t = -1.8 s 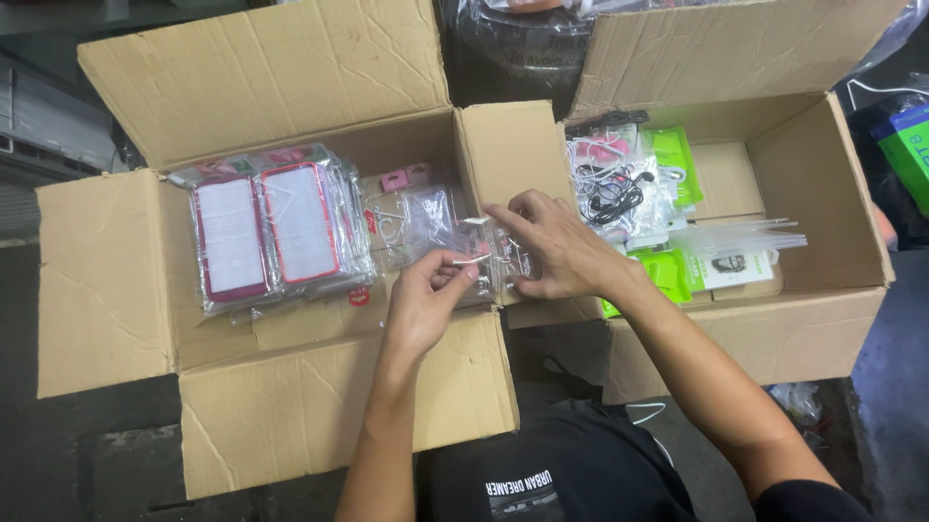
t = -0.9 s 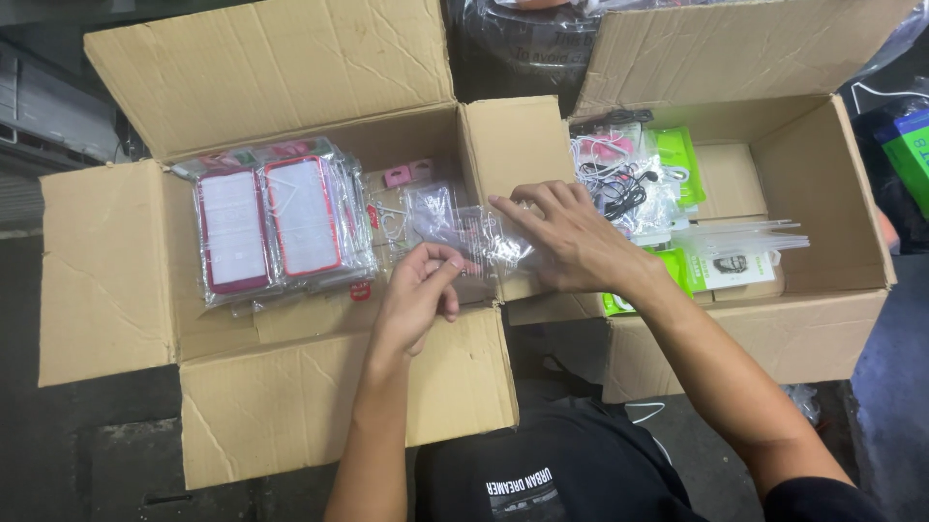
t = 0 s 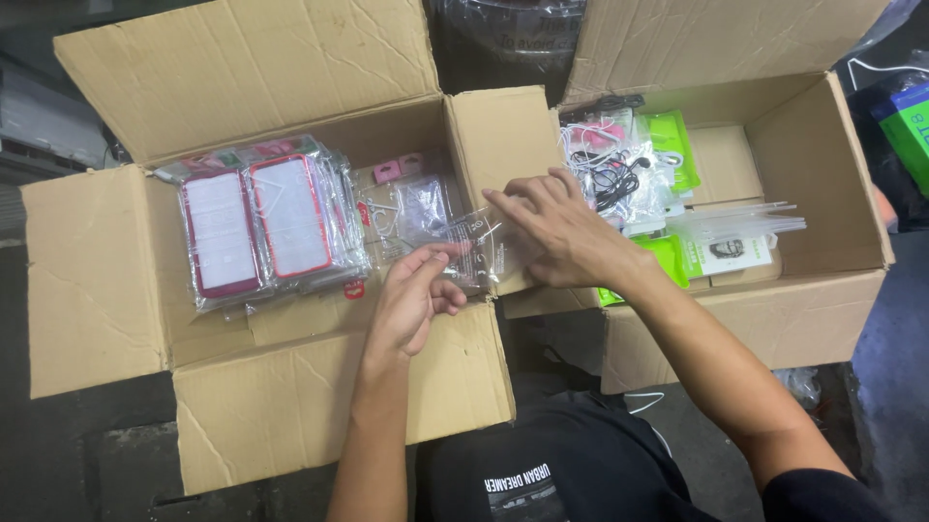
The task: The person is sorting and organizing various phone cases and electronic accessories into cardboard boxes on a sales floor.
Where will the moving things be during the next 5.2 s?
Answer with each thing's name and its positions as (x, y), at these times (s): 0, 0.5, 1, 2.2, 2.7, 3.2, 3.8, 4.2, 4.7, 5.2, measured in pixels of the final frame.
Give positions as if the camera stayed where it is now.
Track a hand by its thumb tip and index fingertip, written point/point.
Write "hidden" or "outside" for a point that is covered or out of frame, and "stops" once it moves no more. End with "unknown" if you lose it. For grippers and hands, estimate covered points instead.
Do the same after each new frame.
clear plastic bag: (476, 246) (487, 247) (511, 241) (656, 237) (647, 237) (639, 230) (604, 225) (548, 230) (511, 234) (507, 238)
white wired earphones: (586, 142) (586, 142) (586, 142) (594, 127) (602, 113) (581, 140) (507, 131) (428, 134) (407, 102) (427, 139)
left hand: (440, 256)/(459, 250) (454, 241)/(473, 238) (474, 220)/(493, 217) (569, 162)/(571, 157) (581, 136)/(569, 129) (560, 135)/(555, 141) (467, 139)/(478, 143) (393, 155)/(402, 151) (335, 131)/(355, 128) (379, 158)/(396, 152)
right hand: (539, 270)/(487, 189) (510, 279)/(489, 193) (527, 282)/(521, 186) (650, 258)/(687, 188) (641, 261)/(679, 194) (633, 248)/(667, 189) (591, 260)/(636, 181) (548, 270)/(576, 182) (512, 267)/(527, 179) (495, 270)/(520, 179)

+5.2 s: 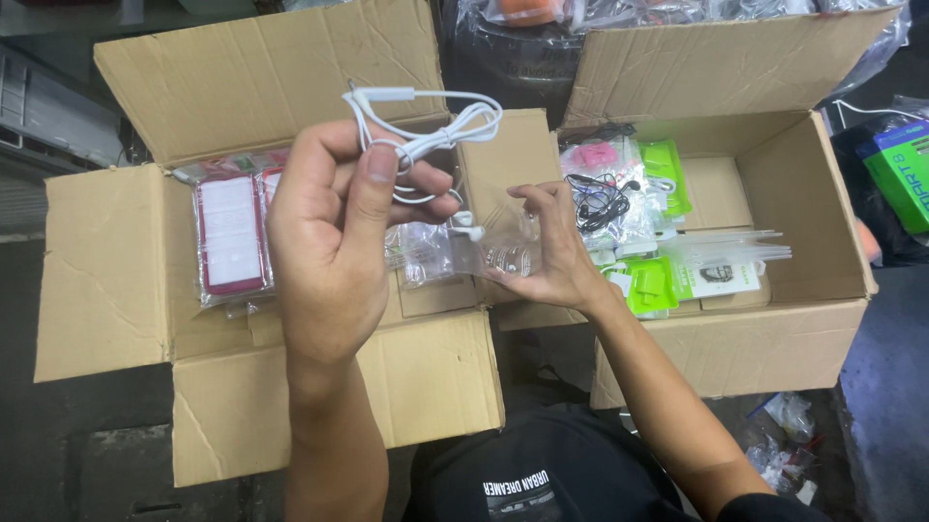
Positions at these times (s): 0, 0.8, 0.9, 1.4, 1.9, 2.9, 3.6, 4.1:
clear plastic bag: (501, 244) (500, 240) (500, 240) (496, 254) (480, 256) (429, 246) (444, 231) (485, 226)
white wired earphones: (424, 138) (445, 220) (445, 227) (469, 248) (461, 250) (428, 247) (438, 233) (483, 226)
left hand: (380, 153)/(395, 149) (407, 264)/(415, 256) (408, 263)/(413, 258) (432, 247)/(429, 254) (433, 256)/(423, 240) (350, 240)/(384, 223) (388, 220)/(412, 185) (449, 230)/(460, 210)
right hand: (489, 274)/(515, 188) (489, 273)/(519, 187) (489, 274)/(519, 189) (489, 283)/(512, 198) (485, 278)/(495, 208) (454, 273)/(473, 213) (461, 260)/(487, 205) (474, 254)/(497, 189)

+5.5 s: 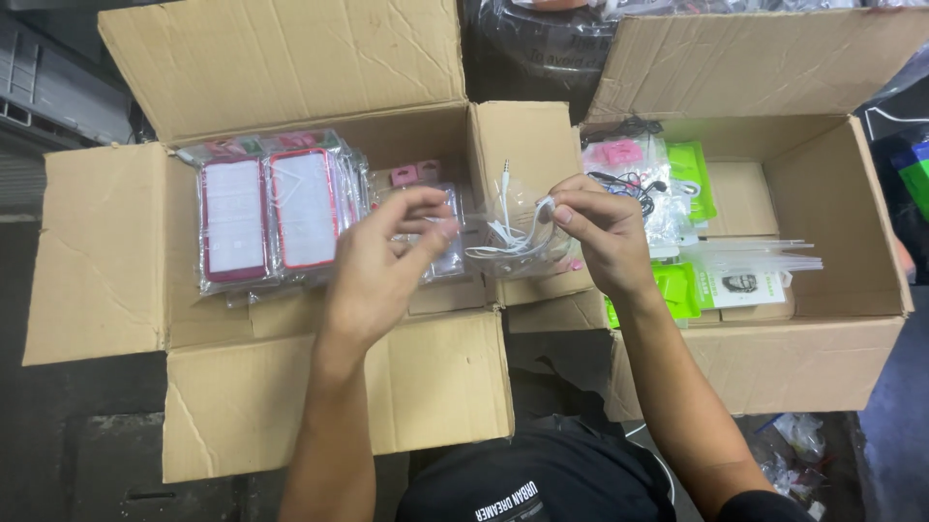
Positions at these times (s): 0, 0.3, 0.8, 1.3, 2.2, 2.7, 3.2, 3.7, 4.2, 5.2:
clear plastic bag: (517, 235) (530, 228) (544, 213) (544, 200) (519, 152) (510, 160) (498, 178) (494, 182) (505, 202) (500, 208)
white wired earphones: (511, 232) (520, 231) (533, 222) (534, 218) (507, 153) (506, 175) (492, 192) (492, 199) (505, 223) (496, 220)
left hand: (447, 226)/(438, 194) (483, 214)/(476, 206) (497, 184)/(496, 180) (508, 168)/(507, 164) (477, 138)/(470, 127) (486, 154)/(479, 140) (483, 176)/(478, 164) (470, 176)/(474, 148) (473, 179)/(481, 167) (468, 190)/(469, 140)
right hand: (556, 215)/(547, 206) (560, 226)/(555, 210) (556, 229)/(576, 176) (549, 228)/(562, 206) (543, 169)/(570, 159) (537, 160)/(560, 154) (513, 177)/(548, 106) (503, 185)/(517, 175) (524, 177)/(528, 177) (529, 180)/(530, 175)

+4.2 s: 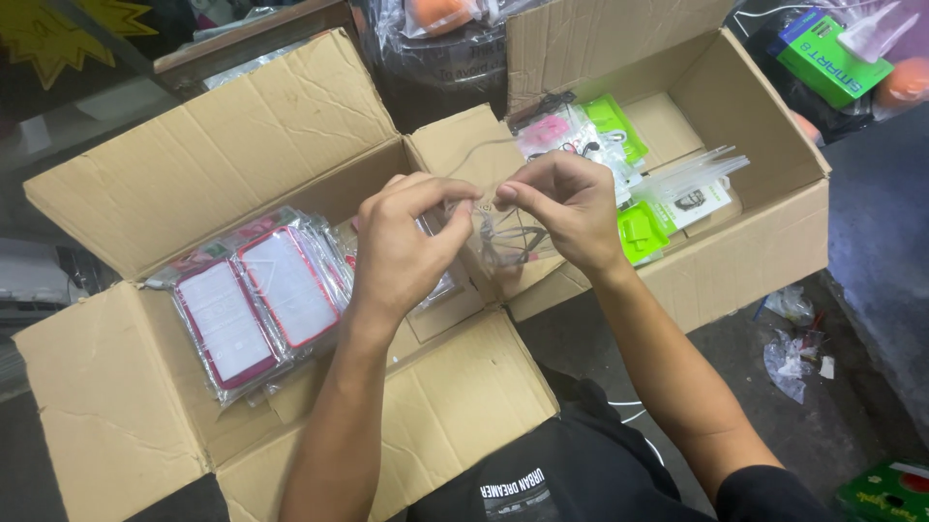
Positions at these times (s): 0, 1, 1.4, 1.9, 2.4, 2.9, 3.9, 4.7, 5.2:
clear plastic bag: (501, 218) (500, 225) (494, 211) (485, 208) (488, 208) (490, 203) (490, 215) stops
white wired earphones: (508, 236) (500, 236) (497, 216) (488, 215) (488, 214) (493, 209) (492, 223) (491, 224) (499, 231)
left hand: (468, 207)/(471, 194) (469, 219)/(457, 175) (468, 217)/(469, 197) (449, 212)/(461, 197) (452, 202)/(463, 181) (458, 217)/(459, 202) (462, 225)/(473, 208) (451, 215)/(447, 199) (450, 224)/(436, 212)
right hand: (508, 188)/(511, 188) (512, 190)/(511, 185) (511, 181)/(510, 178) (507, 190)/(509, 180) (514, 175)/(517, 168) (506, 186)/(503, 180) (493, 210)/(493, 202) (492, 213)/(500, 204) (495, 208)/(493, 199)

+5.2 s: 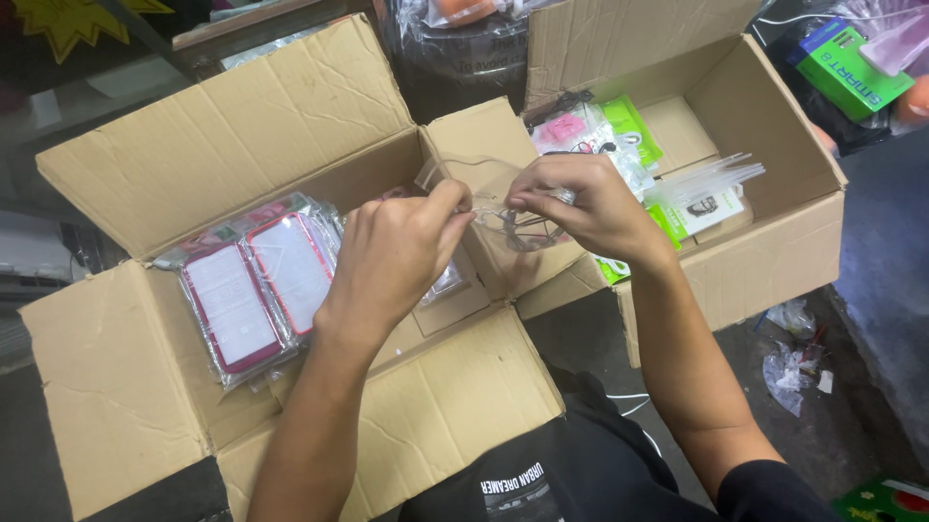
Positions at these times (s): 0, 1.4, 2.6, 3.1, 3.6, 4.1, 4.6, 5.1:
clear plastic bag: (508, 218) (499, 225) (469, 244) (451, 250) (449, 259) (429, 265) stops
white wired earphones: (520, 228) (499, 250) (466, 244) (449, 252) (448, 258) (428, 255) (428, 279) (427, 275)
left hand: (472, 218)/(459, 204) (462, 186)/(466, 175) (425, 211)/(436, 195) (409, 232)/(411, 210) (395, 246)/(401, 225) (357, 253)/(378, 207) (407, 269)/(400, 227) (408, 262)/(400, 229)
right hand: (517, 204)/(516, 195) (514, 196)/(510, 185) (500, 205)/(491, 188) (483, 209)/(479, 193) (485, 216)/(474, 211) (480, 220)/(469, 224) (463, 203)/(439, 185) (437, 236)/(431, 216)

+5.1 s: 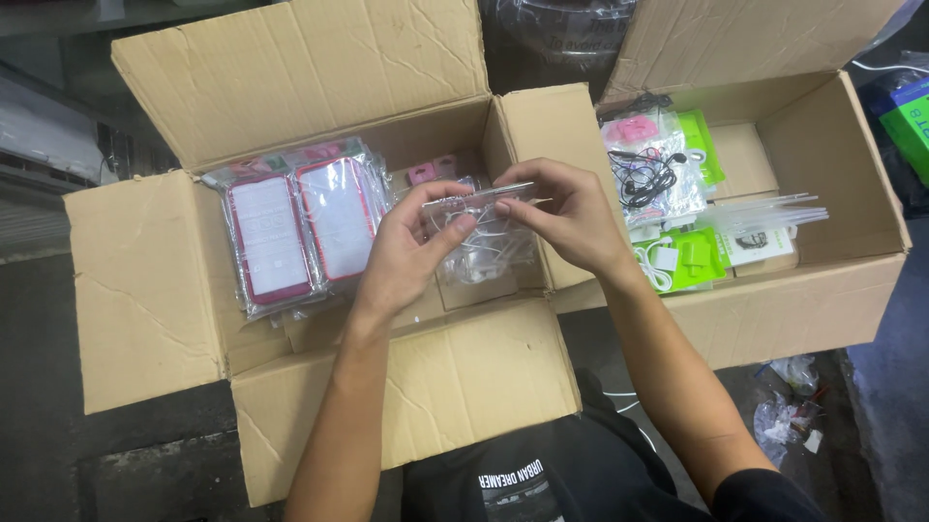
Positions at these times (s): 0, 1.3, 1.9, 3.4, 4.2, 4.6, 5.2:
clear plastic bag: (486, 232) (489, 246) (483, 250) (489, 205) (529, 209) (520, 217) (474, 213)
white wired earphones: (486, 244) (489, 251) (483, 255) (497, 207) (525, 216) (520, 217) (474, 217)
small clear accessory packet: hidden (447, 205) (447, 205) (447, 205) (455, 196) (446, 196) (345, 191)
left hand: (471, 226)/(467, 192) (453, 222)/(447, 216) (472, 237)/(463, 218) (429, 192)/(416, 185) (455, 238)/(454, 221) (457, 231)/(461, 222) (363, 205)/(359, 179)
right hand: (504, 205)/(501, 184) (514, 213)/(511, 208) (497, 229)/(494, 219) (525, 186)/(523, 170) (562, 198)/(558, 178) (558, 201)/(550, 180) (509, 179)/(503, 163)

